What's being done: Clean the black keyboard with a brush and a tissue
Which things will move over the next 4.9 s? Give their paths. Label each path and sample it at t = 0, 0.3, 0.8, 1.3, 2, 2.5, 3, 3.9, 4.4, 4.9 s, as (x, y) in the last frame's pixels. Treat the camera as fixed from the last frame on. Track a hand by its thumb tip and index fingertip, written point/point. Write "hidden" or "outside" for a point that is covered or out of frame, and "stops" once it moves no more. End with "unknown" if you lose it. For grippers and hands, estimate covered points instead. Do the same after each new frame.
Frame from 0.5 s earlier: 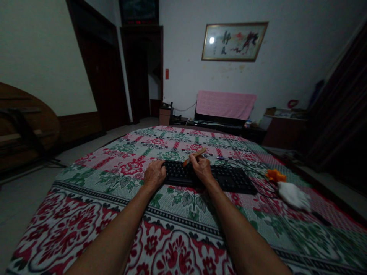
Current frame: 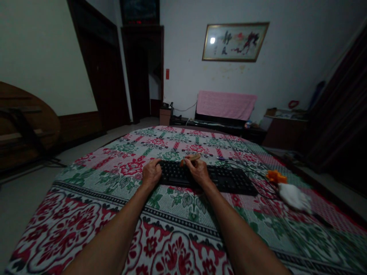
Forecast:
right hand: (186, 159)/(184, 159) (183, 161)/(181, 161) (187, 159)/(184, 160) (187, 159)/(185, 161) (187, 158)/(184, 165) (191, 158)/(187, 165) (191, 159)/(188, 166) (188, 157)/(185, 161) (184, 160)/(184, 168) (187, 160)/(184, 164)

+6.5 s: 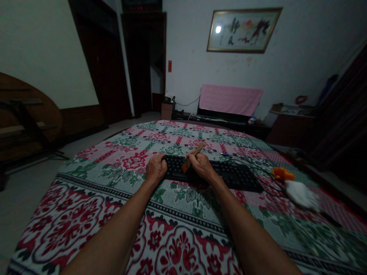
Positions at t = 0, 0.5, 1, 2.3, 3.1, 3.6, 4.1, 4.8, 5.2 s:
wooden-handled brush: (193, 157) (194, 153) (191, 155) (189, 159) (187, 162) (193, 162) (198, 161) (191, 162) (189, 166)
right hand: (190, 154)/(187, 160) (191, 151)/(188, 154) (188, 154)/(185, 158) (186, 156)/(181, 162) (184, 160)/(180, 166) (190, 160)/(188, 166) (195, 159)/(194, 167) (187, 164)/(184, 165) (184, 172)/(181, 171)

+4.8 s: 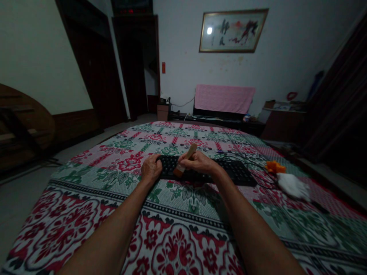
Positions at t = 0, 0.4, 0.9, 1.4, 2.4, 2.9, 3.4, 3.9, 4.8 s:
wooden-handled brush: (185, 160) (183, 164) (187, 162) (196, 161) (186, 154) (169, 149) (182, 149) (175, 152) (171, 149)
left hand: (158, 160)/(161, 155) (159, 160)/(161, 155) (159, 161)/(161, 155) (159, 160)/(161, 155) (183, 163)/(186, 162) (174, 156)/(175, 157) (185, 156)/(186, 156) (176, 159)/(178, 160) (169, 155)/(171, 157)
right hand: (182, 163)/(179, 164) (178, 170)/(176, 170) (185, 168)/(181, 168) (194, 166)/(191, 166) (183, 159)/(181, 158) (191, 171)/(188, 153) (194, 183)/(190, 159) stops

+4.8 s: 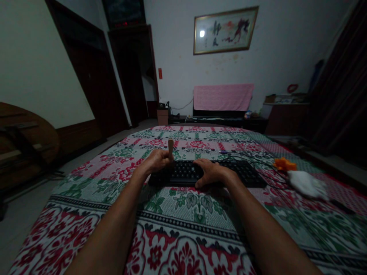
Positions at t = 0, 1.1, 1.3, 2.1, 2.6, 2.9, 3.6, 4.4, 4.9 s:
wooden-handled brush: (171, 154) (155, 155) (154, 155) (174, 156) (175, 157) (179, 159) (169, 159) (161, 157) (157, 157)
left hand: (169, 161)/(172, 163) (153, 164)/(154, 164) (152, 164)/(154, 164) (175, 164)/(178, 165) (175, 166)/(177, 167) (177, 167)/(180, 168) (167, 168)/(168, 169) (159, 165)/(161, 166) (160, 164)/(158, 166)

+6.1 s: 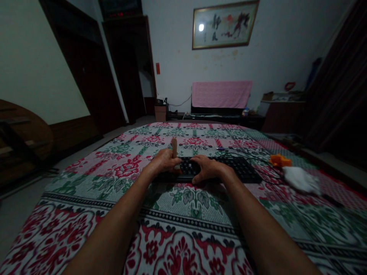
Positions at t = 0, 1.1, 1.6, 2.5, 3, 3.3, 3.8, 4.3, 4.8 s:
wooden-handled brush: (175, 156) (177, 155) (173, 152) (170, 151) (170, 155) (166, 155) (162, 153) (159, 154) (156, 154)
left hand: (181, 159)/(177, 165) (181, 159)/(178, 157) (178, 157)/(175, 156) (175, 155)/(173, 155) (173, 157)/(171, 159) (171, 158)/(169, 160) (167, 154)/(165, 158) (165, 155)/(162, 158) (162, 155)/(160, 159)
right hand: (194, 184)/(190, 160) (195, 183)/(194, 172) (193, 180)/(194, 172) (191, 181)/(189, 175) stops

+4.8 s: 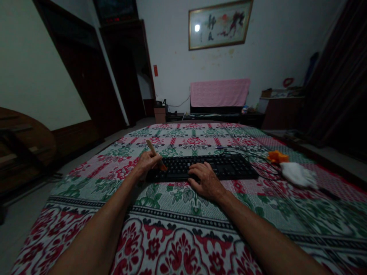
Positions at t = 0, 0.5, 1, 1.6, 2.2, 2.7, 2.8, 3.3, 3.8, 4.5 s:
wooden-handled brush: (155, 155) (153, 155) (149, 155) (145, 153) (153, 155) (159, 156) (158, 155) (159, 155) (157, 154) (171, 157)
left hand: (162, 157)/(160, 160) (158, 157)/(156, 160) (153, 157)/(152, 159) (148, 154)/(147, 157) unknown

